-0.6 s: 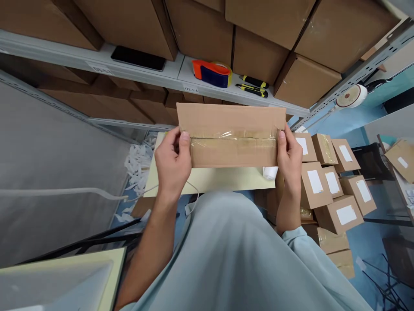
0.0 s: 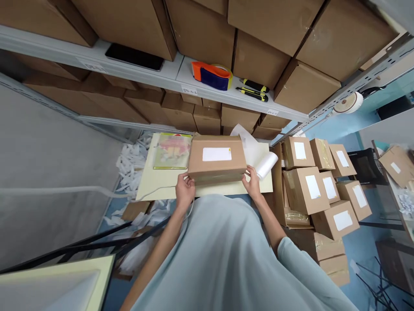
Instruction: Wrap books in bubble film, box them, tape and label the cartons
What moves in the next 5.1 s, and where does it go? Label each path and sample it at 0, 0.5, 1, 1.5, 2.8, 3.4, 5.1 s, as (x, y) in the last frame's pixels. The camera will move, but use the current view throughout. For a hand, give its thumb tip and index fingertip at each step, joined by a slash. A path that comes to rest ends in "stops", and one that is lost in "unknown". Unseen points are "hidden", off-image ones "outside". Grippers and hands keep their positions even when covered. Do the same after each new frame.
brown cardboard carton with white label: (217, 158) (215, 166) (217, 166) (218, 164) (214, 164) (200, 163) (223, 151)
green and pink book in bubble film: (173, 151) (173, 151) (173, 151) (173, 151) (173, 151) (169, 150) (162, 124)
left hand: (193, 180)/(190, 173) (193, 160)/(193, 158) (194, 171)/(191, 172) (224, 153)/(226, 150) (197, 186)/(203, 188) (157, 155)/(150, 153) unknown
right hand: (244, 174)/(242, 167) (239, 157)/(238, 160) (241, 175)/(242, 174) (249, 152)/(246, 149) (241, 141)/(238, 144) (214, 153)/(215, 148) (194, 142)/(201, 138)

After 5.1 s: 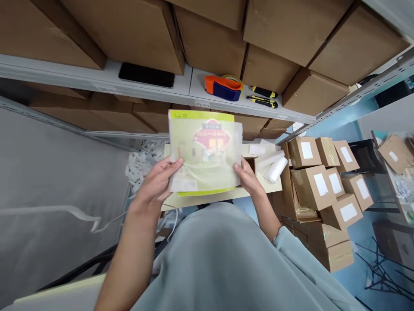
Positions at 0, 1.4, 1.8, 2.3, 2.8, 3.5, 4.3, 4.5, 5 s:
brown cardboard carton with white label: (249, 166) (229, 168) (231, 172) (231, 171) (225, 168) (206, 164) (200, 164) stops
orange and blue tape dispenser: (224, 87) (224, 87) (224, 87) (224, 87) (224, 87) (224, 87) (211, 113) (204, 137) (191, 175)
green and pink book in bubble film: (204, 153) (232, 170) (234, 165) (234, 165) hidden hidden hidden hidden hidden
right hand: (228, 163)/(226, 153) (244, 171)/(242, 165) (245, 190)/(244, 180) (249, 171)/(255, 154) (244, 165)/(244, 164) (227, 145)/(225, 145) (204, 121)/(205, 114) (194, 154)/(196, 143) (185, 198)/(192, 180)

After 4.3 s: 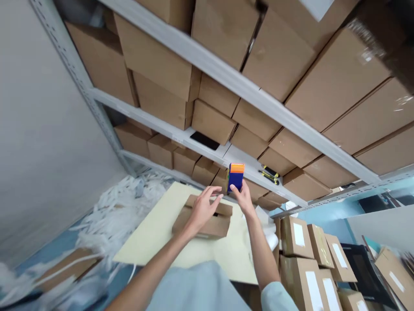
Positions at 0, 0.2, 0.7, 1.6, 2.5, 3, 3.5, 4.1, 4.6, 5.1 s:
orange and blue tape dispenser: (235, 177) (227, 193) (202, 222) (202, 247) (210, 216) (210, 215) (212, 218) (257, 225) (258, 225) (247, 232)
left hand: (221, 195)/(223, 191) (213, 209)/(215, 205) (184, 209)/(189, 203) (157, 218)/(159, 219) (166, 209)/(167, 212) (186, 209)/(183, 213) (192, 209)/(192, 210) (195, 210)/(191, 218) (189, 211)/(190, 218) (189, 212)/(187, 215)
right hand: (231, 182)/(232, 177) (218, 204)/(219, 196) (191, 244)/(200, 228) (198, 255)/(209, 250) (206, 219)/(215, 219) (207, 217)/(213, 219) (210, 223)/(217, 223) (257, 226)/(260, 226) (258, 228)/(260, 231) (241, 235)/(243, 234)

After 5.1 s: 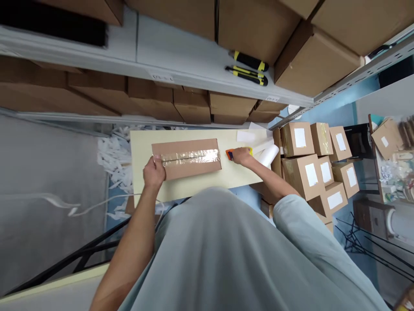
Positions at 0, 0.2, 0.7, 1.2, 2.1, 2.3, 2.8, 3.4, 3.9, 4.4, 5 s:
brown cardboard carton with white label: (187, 158) (186, 158) (175, 161) (175, 161) (183, 159) (183, 158) (185, 159) (176, 155) (173, 161) stops
orange and blue tape dispenser: (238, 154) (233, 142) (183, 44) (190, 47) (190, 47) (190, 47) (190, 47) (190, 47) (190, 47) (181, 43) (192, 153)
left hand: (156, 157)/(161, 159) (161, 151)/(146, 140) (193, 77)/(192, 53) (147, 152)/(130, 140) (173, 155)/(151, 147) (185, 158)/(162, 148) (158, 165)/(156, 157) (142, 173)/(145, 165) (133, 117)/(127, 94) (126, 104)/(129, 85) (150, 190)/(162, 180)
right hand: (232, 159)/(235, 157) (231, 146)/(236, 145) (193, 61)/(193, 53) (206, 121)/(210, 102) (210, 151)/(224, 144) (211, 154)/(222, 147) (217, 156)/(215, 158) (206, 173)/(204, 174) (206, 106)/(207, 89) (168, 52)/(169, 37) (153, 185)/(169, 160)

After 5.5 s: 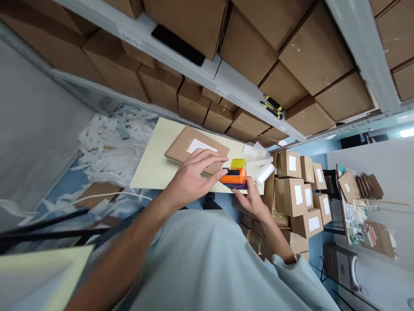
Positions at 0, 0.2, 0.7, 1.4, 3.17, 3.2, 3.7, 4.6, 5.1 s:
brown cardboard carton with white label: (196, 150) (196, 150) (196, 150) (196, 150) (204, 148) (204, 148) (209, 151) (201, 153) (201, 154)
orange and blue tape dispenser: (235, 175) (239, 180) (233, 196) (239, 176) (244, 183) (244, 184) (233, 164) (208, 188) (243, 179)
left hand: (225, 169)/(229, 162) (236, 178)/(236, 177) (225, 195)/(224, 196) (193, 178)/(193, 179) (207, 166)/(193, 153) (207, 166)/(193, 153) (205, 166)/(194, 151) (225, 150)/(213, 134) (225, 158)/(219, 141)
right hand: (232, 190)/(236, 179) (242, 194)/(243, 184) (238, 204)/(238, 197) (237, 185)/(240, 177) unknown

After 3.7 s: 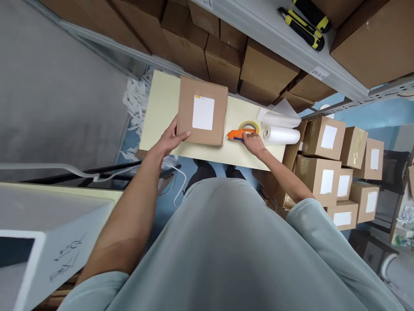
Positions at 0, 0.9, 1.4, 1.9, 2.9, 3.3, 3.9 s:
brown cardboard carton with white label: (202, 112) (189, 114) (190, 116) (181, 118) (187, 123) (181, 123) (149, 128)
orange and blue tape dispenser: (243, 132) (211, 157) (255, 152) (222, 150) (238, 126) (235, 109) outside
left hand: (195, 132)/(186, 112) (226, 112)/(210, 88) (226, 123)/(219, 99) (218, 138)/(214, 127) (211, 150)/(214, 136) (211, 150)/(215, 138) (206, 4)/outside
right hand: (244, 139)/(244, 136) (211, 162)/(208, 161) (253, 159)/(255, 156) (224, 157)/(219, 154) (232, 134)/(232, 129) (228, 112)/(237, 115) outside

